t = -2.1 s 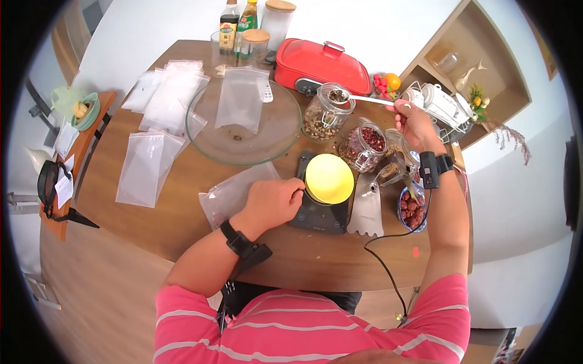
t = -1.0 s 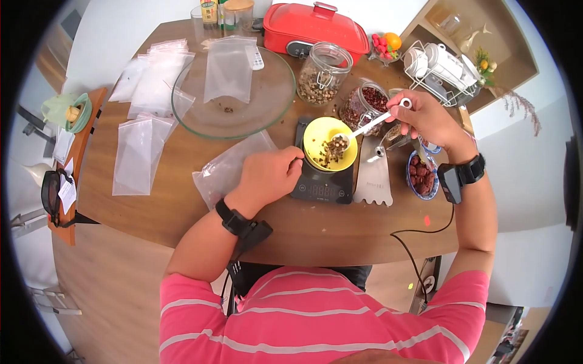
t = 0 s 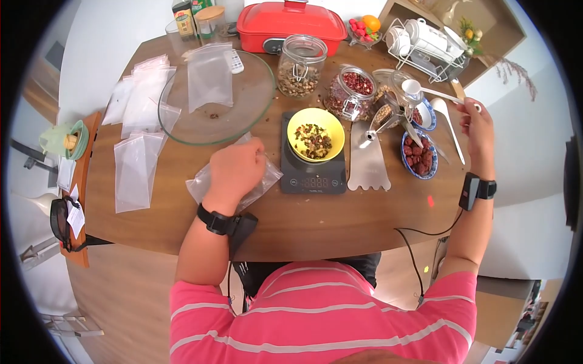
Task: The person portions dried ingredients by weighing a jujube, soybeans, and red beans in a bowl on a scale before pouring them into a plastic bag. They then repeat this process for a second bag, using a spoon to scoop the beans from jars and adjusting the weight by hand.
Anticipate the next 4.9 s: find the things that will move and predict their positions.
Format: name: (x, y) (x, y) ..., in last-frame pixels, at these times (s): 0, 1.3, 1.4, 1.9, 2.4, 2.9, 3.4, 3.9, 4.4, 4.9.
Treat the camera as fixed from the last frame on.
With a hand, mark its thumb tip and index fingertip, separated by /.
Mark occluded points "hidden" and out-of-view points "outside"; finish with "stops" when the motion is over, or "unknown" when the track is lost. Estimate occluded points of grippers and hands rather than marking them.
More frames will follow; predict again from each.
yellow bowl: (315, 136) (337, 143) (336, 141) (326, 136) (293, 134) (321, 109) (315, 133) stops
clear zip bag: (233, 177) (280, 175) (281, 175) (280, 173) (264, 174) (262, 153) (248, 128) (225, 98) (221, 63) (230, 65)
spoonful of mixed dried herbs: (313, 140) (334, 148) (336, 145) (323, 140) (293, 144) (274, 142) (254, 141) (235, 141) (221, 74) (217, 93)
left hand: (257, 153)/(261, 147) (288, 162)/(293, 156) (290, 162)/(294, 156) (291, 159)/(297, 152) (279, 152)/(282, 145) (245, 137)/(248, 130) (233, 129)/(230, 122) (206, 66)/(201, 65) (196, 24)/(188, 28) (171, 76)/(171, 72)
right hand: (468, 99)/(463, 99) (359, 140)/(355, 139) (359, 135)/(354, 134) (347, 137)/(353, 124) (296, 174)/(320, 123) (354, 120)/(356, 105) (339, 131)/(336, 140) (356, 150)/(356, 166) (351, 152)/(353, 165) (349, 153)/(351, 165)

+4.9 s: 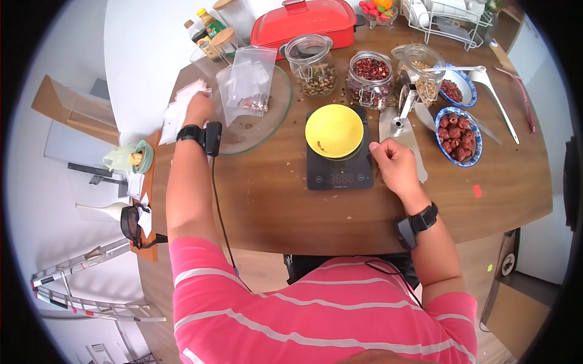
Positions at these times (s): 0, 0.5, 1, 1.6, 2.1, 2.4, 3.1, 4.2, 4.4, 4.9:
clear zip bag: hidden (209, 80) (235, 173) (261, 169) stops
dried red jujube: hidden hidden hidden hidden hidden (409, 129) (401, 121) (402, 122) (401, 127) (334, 131)
dried red jujube: hidden hidden hidden hidden hidden (415, 135) (407, 126) (408, 128) (406, 135) (398, 139)
left hand: (206, 98)/(206, 95) (197, 86)/(198, 87) (221, 159)/(227, 154) (308, 195)/(313, 190) (353, 218)/(360, 218) (394, 236)/(397, 234) (399, 193)/(411, 171) (397, 196)/(408, 161) (382, 231)/(394, 224) (383, 230)/(389, 223)
right hand: (372, 146)/(377, 158) (372, 145)/(378, 157) (379, 148)/(383, 159) (466, 139)/(476, 136) (447, 138)/(452, 130) (401, 138)/(405, 129) (398, 128)/(404, 121) (398, 129)/(403, 123) (399, 133)/(404, 126) (338, 136)/(344, 129)

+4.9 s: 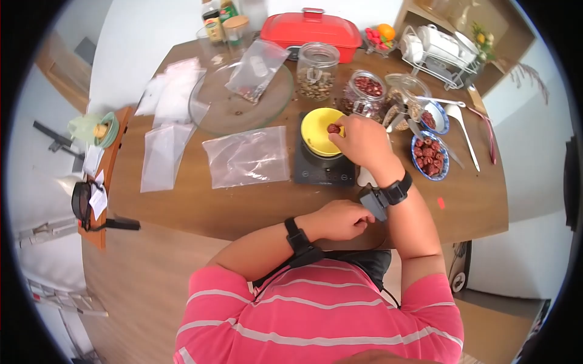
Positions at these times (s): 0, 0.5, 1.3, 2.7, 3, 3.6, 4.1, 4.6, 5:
small white measuring spoon: (437, 100) (437, 100) (437, 100) (437, 100) (439, 98) (434, 89) (425, 82) (419, 96) (434, 90)
clear zip bag: (247, 157) (247, 157) (247, 157) (228, 173) (234, 172) stops
dried red jujube: (333, 129) (223, 180) stops
dried red jujube: (383, 148) (377, 149) (336, 128) hidden hidden hidden hidden hidden hidden
left hand: (363, 225)/(367, 220) (359, 228)/(362, 225) (290, 168)/(295, 161) (301, 179)/(306, 176) (363, 226)/(368, 227) (355, 230)/(360, 228) (356, 227)/(361, 224) (356, 224)/(361, 220) (355, 221)/(359, 217)
right hand: (335, 135)/(340, 130) (363, 137)/(365, 133) (331, 133)/(332, 126) (443, 148)/(440, 157) (451, 97)/(448, 100) (446, 81)/(447, 92) (435, 66)/(431, 78) (425, 88)/(423, 87) (440, 82)/(441, 84)

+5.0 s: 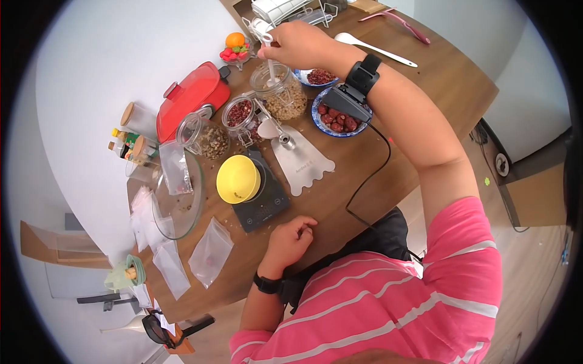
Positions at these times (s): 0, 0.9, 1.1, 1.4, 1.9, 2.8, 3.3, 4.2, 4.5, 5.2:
small white measuring spoon: (271, 66) (280, 67) (287, 63) (293, 57) (267, 87) (230, 163) (240, 102) (289, 58) (282, 64) (282, 64)
spoonful of soybeans: hidden hidden hidden (269, 84) (251, 114) (243, 188) (245, 192) (245, 192) (245, 192) (262, 183)
left hand: (309, 231)/(313, 223) (307, 229)/(311, 221) (307, 228)/(310, 220) (305, 226)/(309, 218) (303, 230)/(314, 221) (297, 237)/(307, 226) (297, 236)/(309, 225) (296, 236)/(308, 225) (297, 235)/(308, 225) (300, 234)/(301, 233)
right hand: (262, 56)/(273, 52) (274, 58)/(288, 63) (287, 50)/(295, 61) (305, 36)/(309, 44) (280, 58)/(282, 62) (219, 163)/(222, 159) (238, 79)/(243, 82) (304, 35)/(307, 40) (308, 55)/(311, 60) (259, 164)/(258, 157)

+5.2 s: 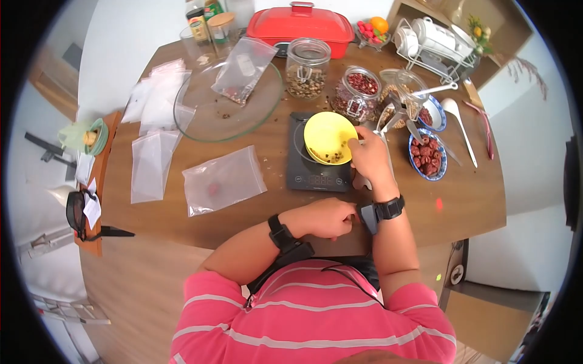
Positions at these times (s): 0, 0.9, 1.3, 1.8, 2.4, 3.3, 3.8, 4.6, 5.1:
small white measuring spoon: (430, 90) (430, 90) (430, 90) (430, 90) (430, 90) (431, 90) (437, 75) (395, 71) (396, 71)
yellow bowl: (331, 138) (338, 141) (338, 139) (316, 140) (320, 131) (324, 138) stops
clear zip bag: (223, 180) (223, 181) (264, 187) (282, 187) (264, 184) (235, 182) stops
spoonful of soybeans: (334, 155) (337, 157) (338, 154) (317, 145) (277, 159) (235, 175) stops
left hand: (348, 225)/(345, 225) (241, 168)/(250, 167) (276, 176)/(285, 172) (287, 166)/(298, 159) (259, 170)/(261, 166) (365, 231)/(369, 230) (362, 239)/(365, 239) stops
right hand: (353, 139)/(350, 131) (360, 141)/(357, 139) (359, 134)/(353, 135) (327, 167)/(345, 127) (341, 139)/(349, 124) (449, 89)/(446, 101) (452, 66)/(450, 75) (409, 57)/(411, 68) (413, 59)/(412, 70)

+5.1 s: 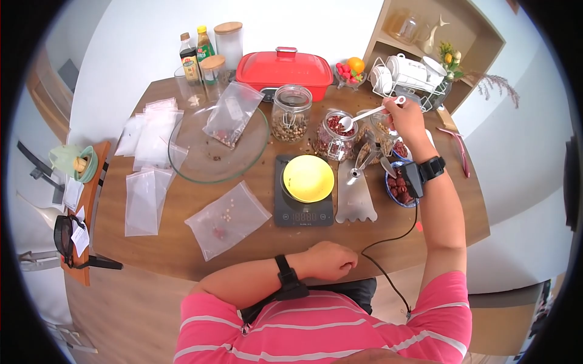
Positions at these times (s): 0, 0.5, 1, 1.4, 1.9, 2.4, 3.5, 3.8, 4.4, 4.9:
small white measuring spoon: (371, 112) (371, 113) (370, 112) (365, 115) (362, 120) (363, 119) (363, 140) (348, 151) (406, 120) (402, 128)
spoonful of red beans: hidden hidden hidden hidden hidden hidden (333, 158) (321, 172) (308, 188) (308, 188)
right hand: (385, 99)/(385, 110) (387, 101)/(385, 109) (386, 102)/(383, 108) (385, 104)/(382, 109) (380, 109)/(377, 112) (383, 109)/(380, 112) (388, 123)/(386, 125) (365, 138)/(365, 140) (436, 119)/(432, 122) (437, 151)/(435, 150)

